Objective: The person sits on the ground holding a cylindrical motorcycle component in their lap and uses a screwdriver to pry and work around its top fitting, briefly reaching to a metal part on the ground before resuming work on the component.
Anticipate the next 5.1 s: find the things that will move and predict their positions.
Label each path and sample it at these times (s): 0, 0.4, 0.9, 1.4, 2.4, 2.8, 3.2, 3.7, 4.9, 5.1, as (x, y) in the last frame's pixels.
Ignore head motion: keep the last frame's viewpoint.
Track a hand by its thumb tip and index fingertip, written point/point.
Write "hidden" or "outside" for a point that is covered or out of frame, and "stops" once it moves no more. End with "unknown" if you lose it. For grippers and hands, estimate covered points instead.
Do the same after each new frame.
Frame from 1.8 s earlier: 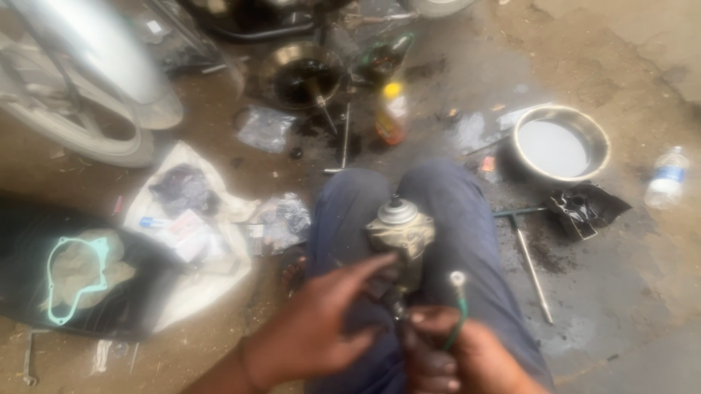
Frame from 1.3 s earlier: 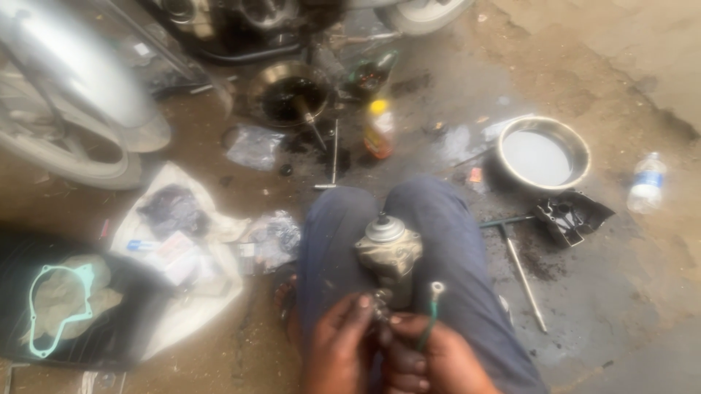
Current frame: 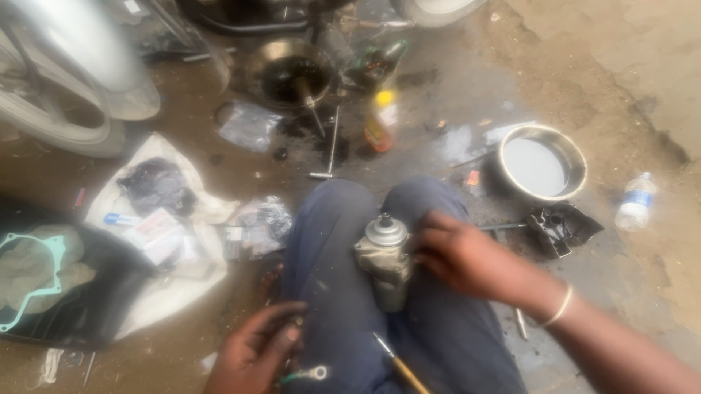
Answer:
wire harness with connector and green lead: (289, 373) (305, 357) (309, 350) (312, 343) (302, 339) (301, 338) (347, 321) (389, 282) (353, 189) (346, 205)
left hand: (296, 329)/(300, 315) (311, 317)/(316, 299) (315, 312)/(317, 297) (317, 314)/(322, 297) (305, 312)/(312, 298) (304, 311)/(310, 297) (345, 296)/(332, 277) (385, 257)/(381, 232) (348, 235)/(326, 203) (379, 234)/(378, 208)
right hand: (423, 264)/(414, 251) (416, 270)/(412, 261) (420, 256)/(417, 256) (429, 264)/(422, 248) (421, 268)/(415, 257) (415, 267)/(410, 249) (493, 281)/(489, 266) (496, 333)/(494, 316) (415, 250)/(410, 239) (411, 253)/(407, 244)

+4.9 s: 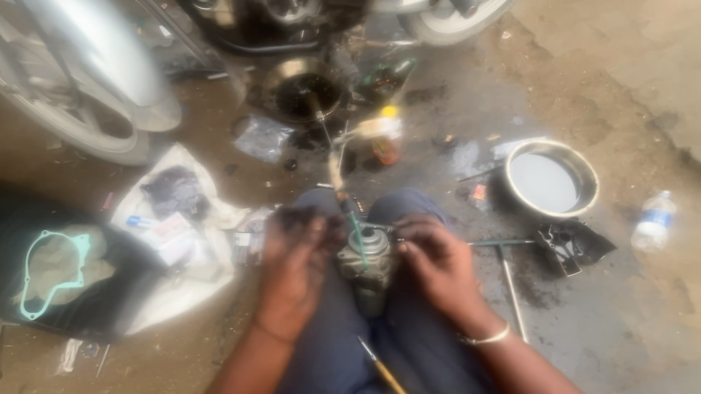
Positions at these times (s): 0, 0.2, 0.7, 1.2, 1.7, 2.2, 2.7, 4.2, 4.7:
cylindrical metal starter motor: (369, 268) (369, 268) (369, 268) (369, 268) (369, 268) (369, 268) (369, 262) (381, 279) (388, 279)
wire harness with connector and green lead: (341, 192) (333, 206) (360, 247) (375, 274) (330, 244) (350, 249) (323, 230) (351, 240) (355, 238)
yellow screwdriver with green handle: (391, 379) (391, 379) (391, 379) (391, 379) (391, 379) (391, 379) (391, 379) outside (465, 321)
left hand: (332, 234)/(316, 204) (360, 235)/(363, 210) (372, 288)/(371, 272) (360, 291)/(369, 268) (350, 271)/(364, 261) (361, 279)/(370, 269) (340, 251)/(356, 263) (366, 269)/(378, 273) (372, 270)/(381, 273)
right hand: (400, 253)/(396, 242) (396, 256)/(392, 247) (403, 273)/(399, 259) (397, 277)/(394, 263) (390, 269)/(388, 264) (394, 279)/(395, 268) (387, 265)/(388, 264) outside (519, 371)/(502, 350)

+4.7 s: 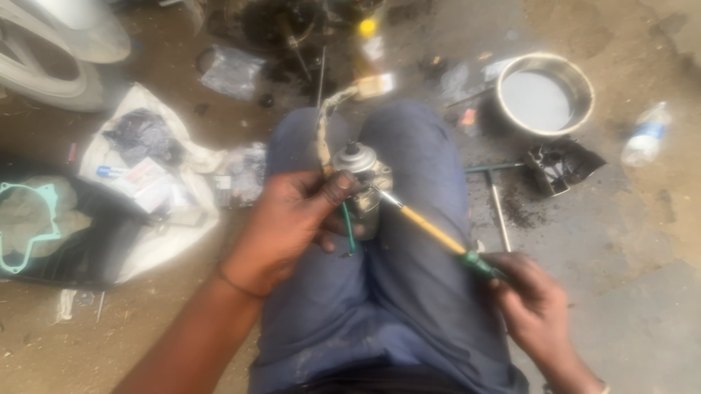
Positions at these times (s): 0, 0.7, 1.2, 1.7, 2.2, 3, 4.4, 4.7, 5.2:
cylindrical metal starter motor: (360, 188) (368, 188) (372, 195) (376, 198) (359, 203) (362, 208) (358, 220) (364, 212) (373, 213)
wire harness with connector and green lead: (324, 151) (327, 149) (338, 149) (319, 142) (392, 138) (375, 161) (396, 186) (373, 164) (381, 163)
yellow screwdriver with green handle: (448, 241) (459, 232) (461, 228) (460, 239) (442, 237) (450, 245) (443, 260) (441, 264) (448, 271)
left hand: (343, 181)/(356, 188) (346, 182)/(357, 191) (351, 178)/(356, 189) (358, 202)/(361, 176) (373, 176)/(361, 163) (367, 181)/(362, 168) (366, 184)/(357, 180) (364, 183)/(360, 175) (364, 192)/(350, 189)
right hand: (499, 279)/(483, 261) (509, 265)/(500, 241) (530, 273)/(503, 231) (526, 298)/(491, 249) (527, 290)/(491, 241) (522, 298)/(489, 251) (509, 307)/(488, 264) (496, 313)/(479, 269) (489, 330)/(475, 283)

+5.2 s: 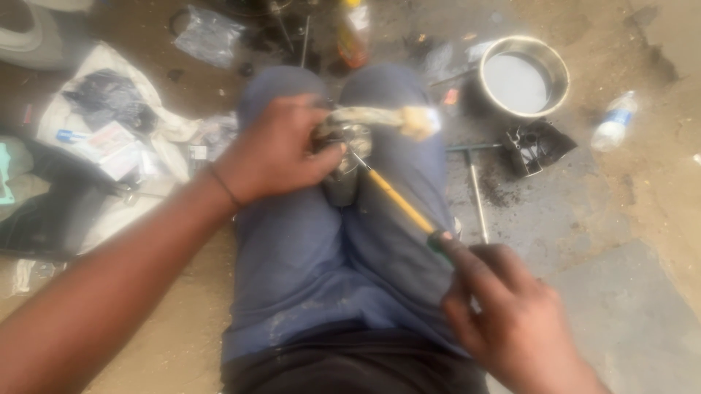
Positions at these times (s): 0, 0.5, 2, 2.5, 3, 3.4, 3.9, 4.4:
cylindrical metal starter motor: (344, 162) (345, 155) (337, 143) (344, 130) (345, 133) (346, 133) (342, 132) (349, 135)
wire harness with connector and green lead: (356, 116) (355, 54) (325, 116) (326, 138) (329, 152) (322, 149) (325, 148) (334, 145)
yellow screwdriver with green handle: (417, 218) (434, 186) (427, 212) (428, 214) (436, 213) (428, 214) (437, 201) (422, 218)
left hand: (337, 146)/(323, 144) (346, 128)/(338, 127) (332, 139)/(343, 124) (338, 151)/(345, 127) (335, 161)/(337, 146) (336, 156)/(337, 146) (333, 155)/(338, 143) (348, 153)/(346, 138)
right hand: (456, 284)/(445, 238) (492, 258)/(458, 204) (477, 265)/(465, 241) (480, 265)/(468, 241) (485, 267)/(472, 236) (476, 266)/(467, 241) (476, 269)/(462, 221) (453, 271)/(442, 232)

